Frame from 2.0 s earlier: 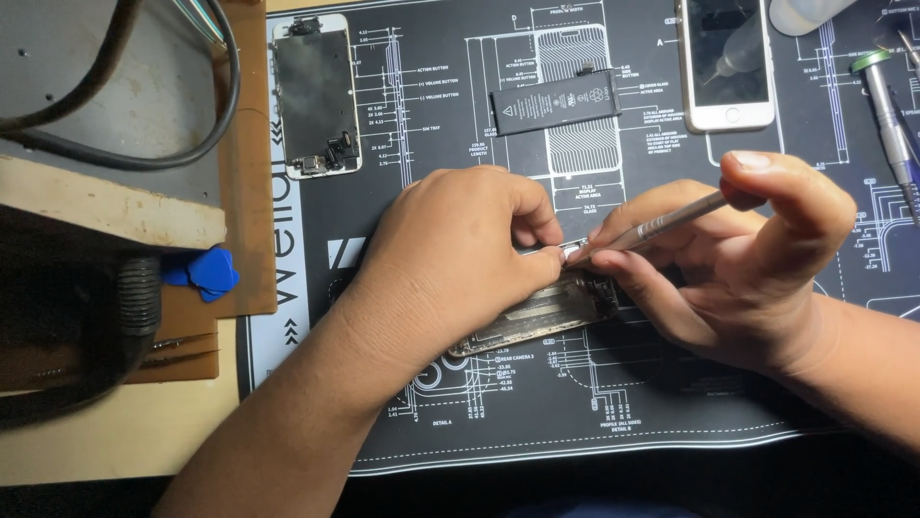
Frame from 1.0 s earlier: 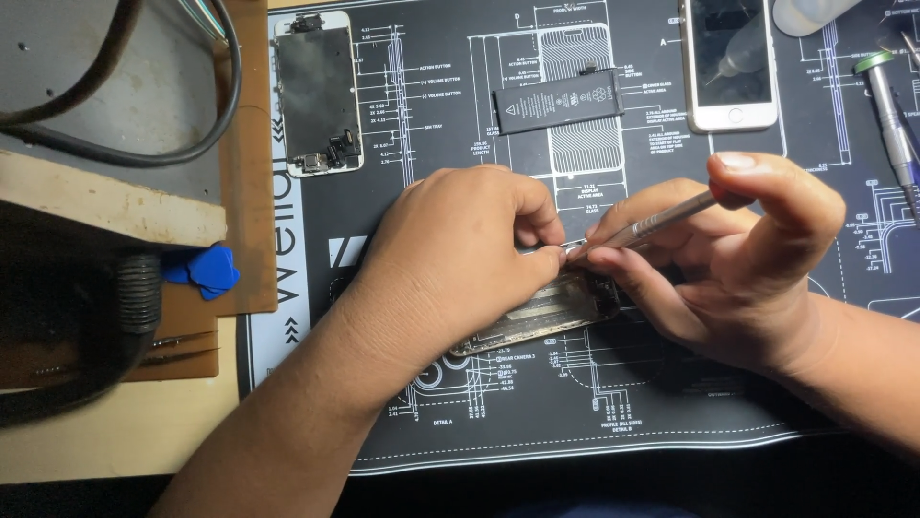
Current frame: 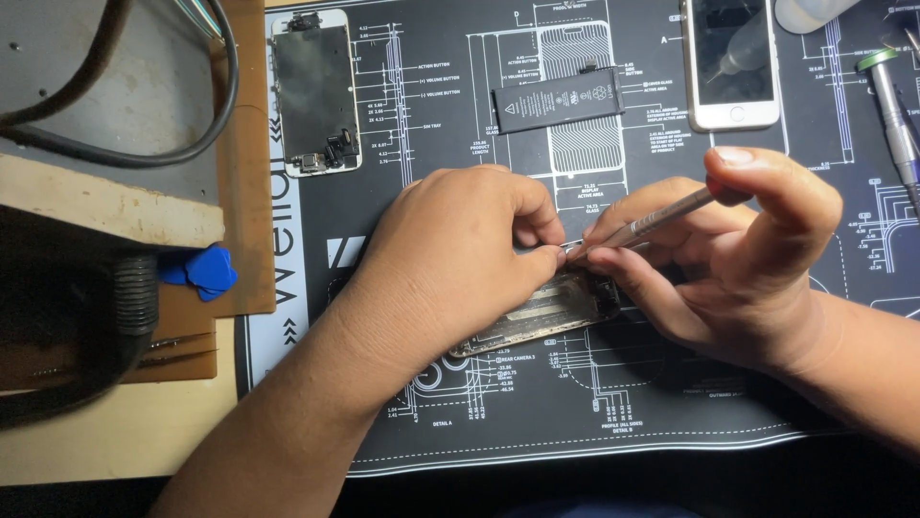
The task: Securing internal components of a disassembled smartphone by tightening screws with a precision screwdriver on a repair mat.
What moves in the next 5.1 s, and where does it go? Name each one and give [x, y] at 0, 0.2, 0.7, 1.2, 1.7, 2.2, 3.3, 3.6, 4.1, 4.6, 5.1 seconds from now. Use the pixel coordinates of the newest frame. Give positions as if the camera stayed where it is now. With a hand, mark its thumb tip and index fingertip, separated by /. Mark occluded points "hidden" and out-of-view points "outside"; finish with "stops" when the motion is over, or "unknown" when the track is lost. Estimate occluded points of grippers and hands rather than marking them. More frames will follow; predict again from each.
right hand: [606, 252]/[729, 175] [605, 252]/[727, 171] [598, 256]/[717, 175] [601, 249]/[719, 148] [602, 249]/[717, 146] [602, 250]/[715, 136] [605, 255]/[726, 180] [606, 257]/[742, 188] [606, 254]/[729, 173] [608, 250]/[738, 176] [602, 252]/[728, 175]

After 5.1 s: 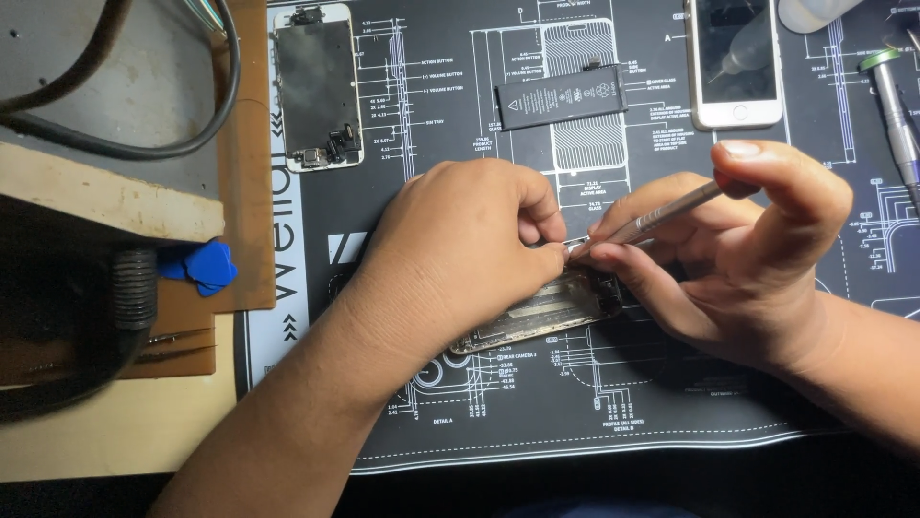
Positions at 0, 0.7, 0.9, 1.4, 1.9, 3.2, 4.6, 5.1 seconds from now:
silver precision screwdriver with red cap: [658, 216] [706, 188] [762, 141] [726, 127] [676, 162] [665, 164] [665, 172] [666, 178]
opened smartphone chassis: [529, 296] [542, 304] [548, 304] [574, 287] [570, 291] stops
left hand: [551, 246]/[556, 255] [548, 323]/[528, 304] [538, 343]/[526, 311] [549, 249]/[545, 209] [566, 221]/[570, 200] stops
right hand: [604, 249]/[733, 170] [633, 220]/[809, 129] [673, 176]/[908, 58] [658, 183]/[827, 31] [622, 218]/[739, 81] [611, 221]/[727, 93] [605, 219]/[733, 102] [609, 221]/[736, 125]

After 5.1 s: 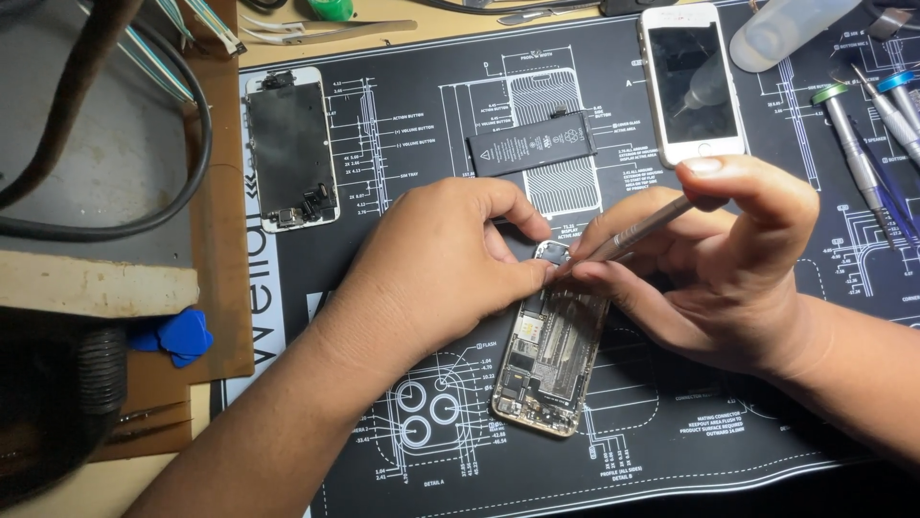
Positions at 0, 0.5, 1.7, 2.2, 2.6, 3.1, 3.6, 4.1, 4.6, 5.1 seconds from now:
silver precision screwdriver with red cap: [638, 230] [633, 240] [634, 261] [633, 256] [633, 252] stops
right hand: [588, 270]/[699, 183] [584, 267]/[697, 191] [585, 280]/[701, 241] [583, 277]/[694, 226] [576, 280]/[697, 220] [578, 273]/[693, 215] stops

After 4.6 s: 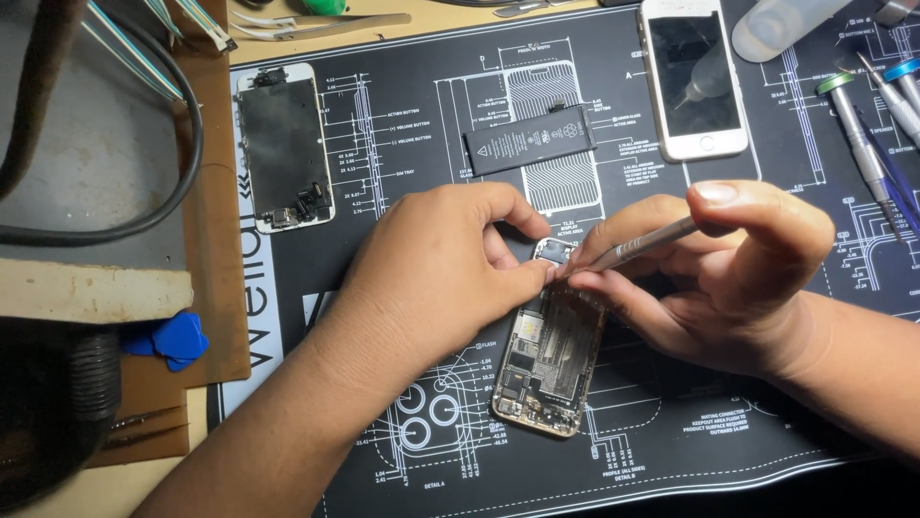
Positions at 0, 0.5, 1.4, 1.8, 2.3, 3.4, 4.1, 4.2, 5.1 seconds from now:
right hand: [582, 276]/[705, 208] [582, 278]/[700, 206] [585, 270]/[702, 191] [583, 264]/[704, 195] [589, 270]/[713, 193] [584, 269]/[703, 194] [582, 269]/[702, 180] stops

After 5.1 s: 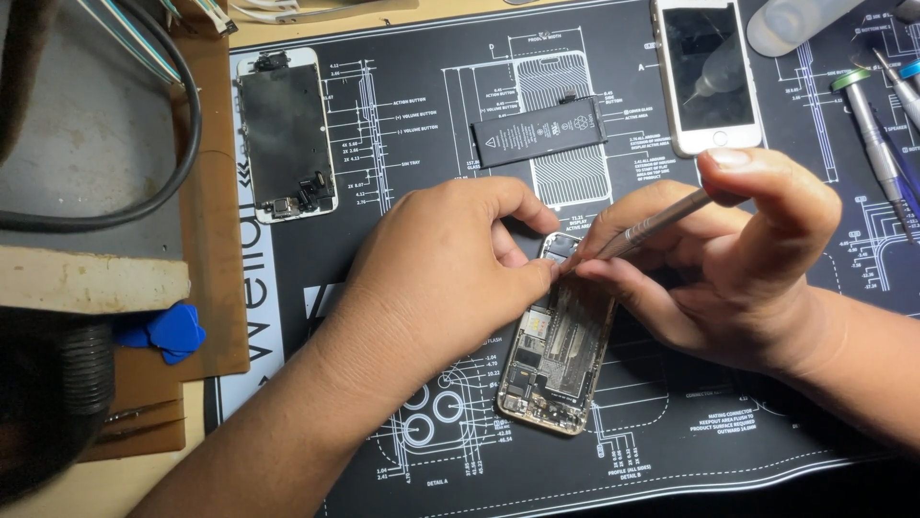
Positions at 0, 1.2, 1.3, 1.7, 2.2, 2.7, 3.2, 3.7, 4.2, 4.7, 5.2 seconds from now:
silver precision screwdriver with red cap: [648, 226] [643, 225] [643, 224] [646, 222] [646, 222] [646, 224] [799, 181] [665, 267] [637, 264] [641, 283] [688, 265]
opened smartphone chassis: [558, 334] [559, 336] [559, 336] [557, 335] [559, 333] [560, 334] [568, 333] [566, 335] [561, 351] [558, 362] [656, 318]
left hand: [537, 265]/[551, 242] [552, 265]/[548, 244] [546, 262]/[551, 244] [543, 263]/[550, 242] [488, 306]/[493, 316] [520, 292]/[515, 313] [534, 306]/[513, 319] [548, 309]/[525, 316] [553, 298]/[557, 241] [537, 307]/[542, 261] [563, 273]/[565, 244]
right hand: [595, 260]/[721, 179] [589, 262]/[713, 174] [586, 266]/[714, 168] [587, 263]/[714, 168] [589, 262]/[713, 171] [590, 261]/[715, 170] [736, 198]/[814, 95] [626, 288]/[614, 252] [610, 286]/[602, 256] [620, 304]/[593, 251] [638, 299]/[688, 326]

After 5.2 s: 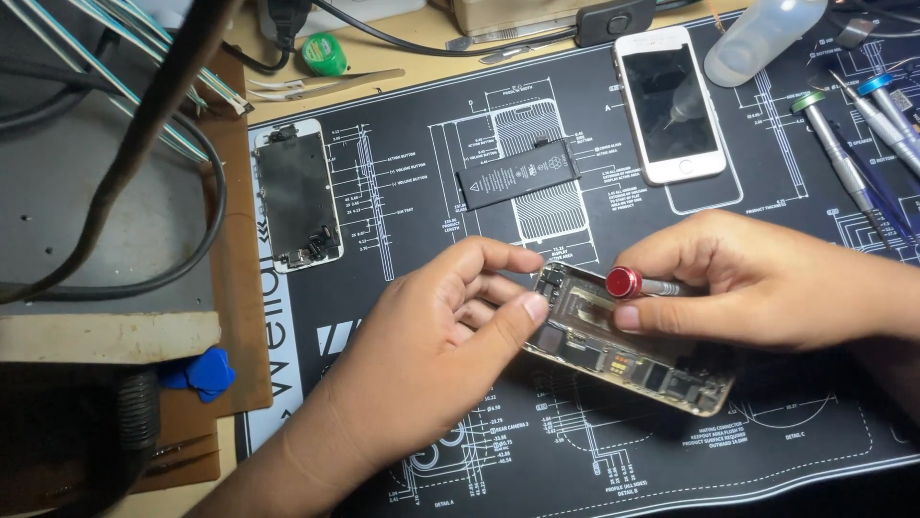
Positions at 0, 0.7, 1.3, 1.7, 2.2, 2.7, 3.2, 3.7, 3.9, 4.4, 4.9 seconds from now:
silver precision screwdriver with red cap: [658, 288] [647, 298] [753, 243] [674, 277] [623, 290] [618, 311] [618, 307] [626, 310] [624, 311] [627, 310] [614, 315]
opened smartphone chassis: [630, 340] [631, 358] [586, 347] [579, 343] stops
left hand: [537, 304]/[543, 276] [564, 351]/[593, 317] [535, 345]/[563, 301] [531, 334]/[559, 295] [534, 338]/[556, 294] [539, 339]/[556, 295] [535, 338]/[556, 294] [532, 342]/[557, 291] [538, 340]/[557, 294] stops
right hand: [614, 322]/[666, 345] [611, 350]/[631, 361] [831, 200]/[726, 232] [637, 318]/[640, 198] [589, 333]/[681, 201] [581, 332]/[675, 249] [582, 327]/[678, 242] [595, 325]/[639, 243] [592, 326]/[645, 237] [593, 328]/[678, 236] [582, 337]/[663, 276]

